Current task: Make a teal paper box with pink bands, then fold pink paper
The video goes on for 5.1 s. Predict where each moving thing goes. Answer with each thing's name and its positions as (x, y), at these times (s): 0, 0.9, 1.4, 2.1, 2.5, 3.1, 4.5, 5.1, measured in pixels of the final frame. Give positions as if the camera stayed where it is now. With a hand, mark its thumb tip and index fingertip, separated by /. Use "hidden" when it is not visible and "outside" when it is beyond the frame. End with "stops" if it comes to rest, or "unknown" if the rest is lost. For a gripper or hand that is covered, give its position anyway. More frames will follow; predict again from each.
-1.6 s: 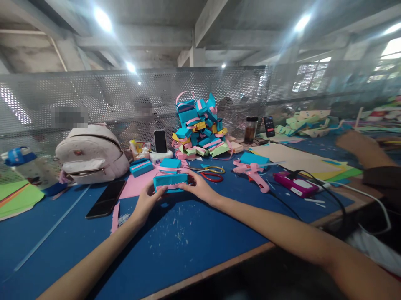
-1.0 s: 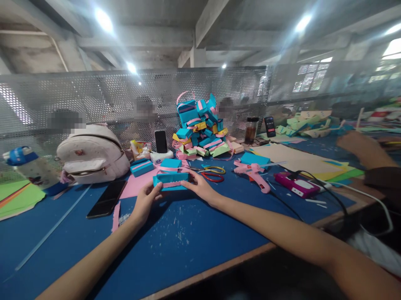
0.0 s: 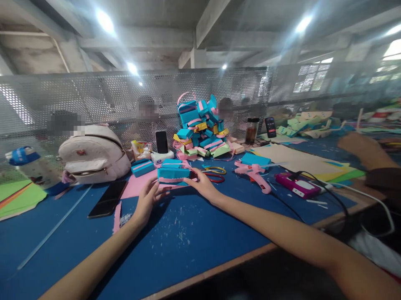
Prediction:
teal paper box with pink bands and handle: (174, 173) (194, 82) (209, 83) (204, 91) stops
pink paper sheet: (141, 185) (141, 185) (141, 185) (141, 185) (141, 185) (141, 185) (141, 185) (153, 182)
left hand: (159, 181)/(162, 176) (160, 182)/(162, 177) (161, 182)/(161, 177) (160, 181)/(161, 178) (162, 181)/(162, 178) (172, 187)/(173, 188) (143, 179)/(143, 177) (127, 171)/(130, 173)
right hand: (184, 178)/(184, 169) (208, 82)/(208, 85) (219, 77)/(219, 79) (215, 85)/(214, 86) (216, 78)/(217, 77) (155, 160)/(154, 157) (169, 190)/(167, 184) (170, 191)/(167, 185)

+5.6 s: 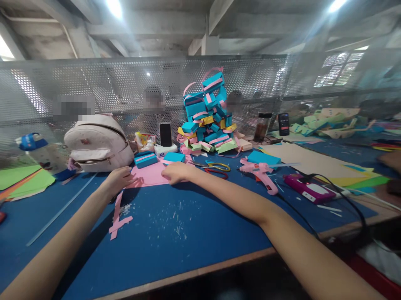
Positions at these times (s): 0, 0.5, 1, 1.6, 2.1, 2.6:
pink paper sheet: (154, 175) (154, 175) (152, 175) (157, 148) (165, 164) (186, 220)
right hand: (169, 184)/(167, 179) (168, 182)/(166, 177) (161, 180)/(160, 174) (170, 150)/(171, 144) (180, 158)/(178, 164) (231, 239)/(234, 244)

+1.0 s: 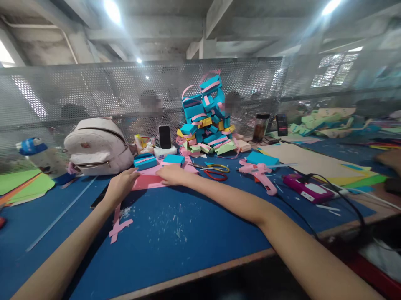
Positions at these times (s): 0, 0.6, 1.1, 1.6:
pink paper sheet: (152, 178) (157, 151) (165, 166) (185, 220)
left hand: (141, 179)/(140, 173) (136, 170)/(127, 151) (150, 176)/(156, 163) (170, 247)/(175, 252)
right hand: (161, 182)/(159, 176) (170, 153)/(170, 146) (179, 161)/(178, 166) (230, 240)/(234, 246)

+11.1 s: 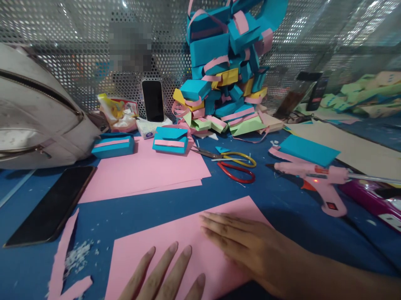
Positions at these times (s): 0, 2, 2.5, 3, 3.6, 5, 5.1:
pink paper sheet: (185, 248) (187, 259) (188, 257) (188, 254) (192, 243) (186, 242) (186, 241)
right hand: (240, 250)/(202, 236) (241, 249)/(205, 235) (240, 249)/(206, 237) (231, 252)/(205, 236) (232, 251)/(206, 238) (238, 240)/(209, 236) (238, 240)/(210, 239)

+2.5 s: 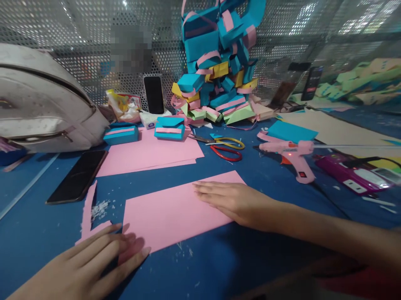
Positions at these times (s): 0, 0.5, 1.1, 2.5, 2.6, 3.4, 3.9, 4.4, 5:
pink paper sheet: (182, 212) (182, 210) (185, 202) (179, 200) (179, 200) (181, 203) (187, 202) (190, 204) (182, 210)
right hand: (220, 203)/(195, 197) (213, 204)/(194, 196) (214, 203)/(195, 197) (218, 195)/(197, 193) (217, 195)/(197, 195) (210, 200)/(193, 193) (216, 192)/(205, 184) (223, 198)/(216, 178) (226, 197)/(217, 180)

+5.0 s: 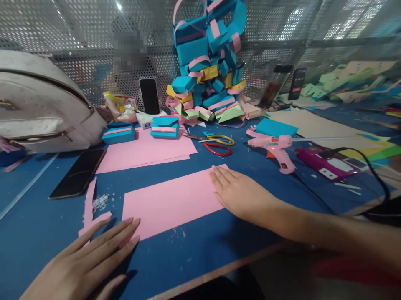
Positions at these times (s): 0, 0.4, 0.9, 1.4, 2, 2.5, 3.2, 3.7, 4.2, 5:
pink paper sheet: (177, 201) (177, 202) (184, 201) (186, 200) (180, 202) (181, 200) (168, 158) (185, 195) (184, 191) (181, 184)
left hand: (117, 268)/(141, 238) (108, 275)/(131, 246) (114, 277)/(134, 249) (114, 269)/(134, 254) (148, 207)/(141, 192) (147, 197)/(147, 189) (101, 186)/(122, 178) (141, 244)/(161, 216) (148, 239)/(167, 226) (166, 224)/(184, 203)
right hand: (216, 188)/(209, 173) (214, 190)/(204, 178) (213, 256)/(193, 220) (266, 214)/(248, 195) (218, 185)/(216, 170) (215, 183)/(212, 169) (237, 144)/(226, 151) unknown

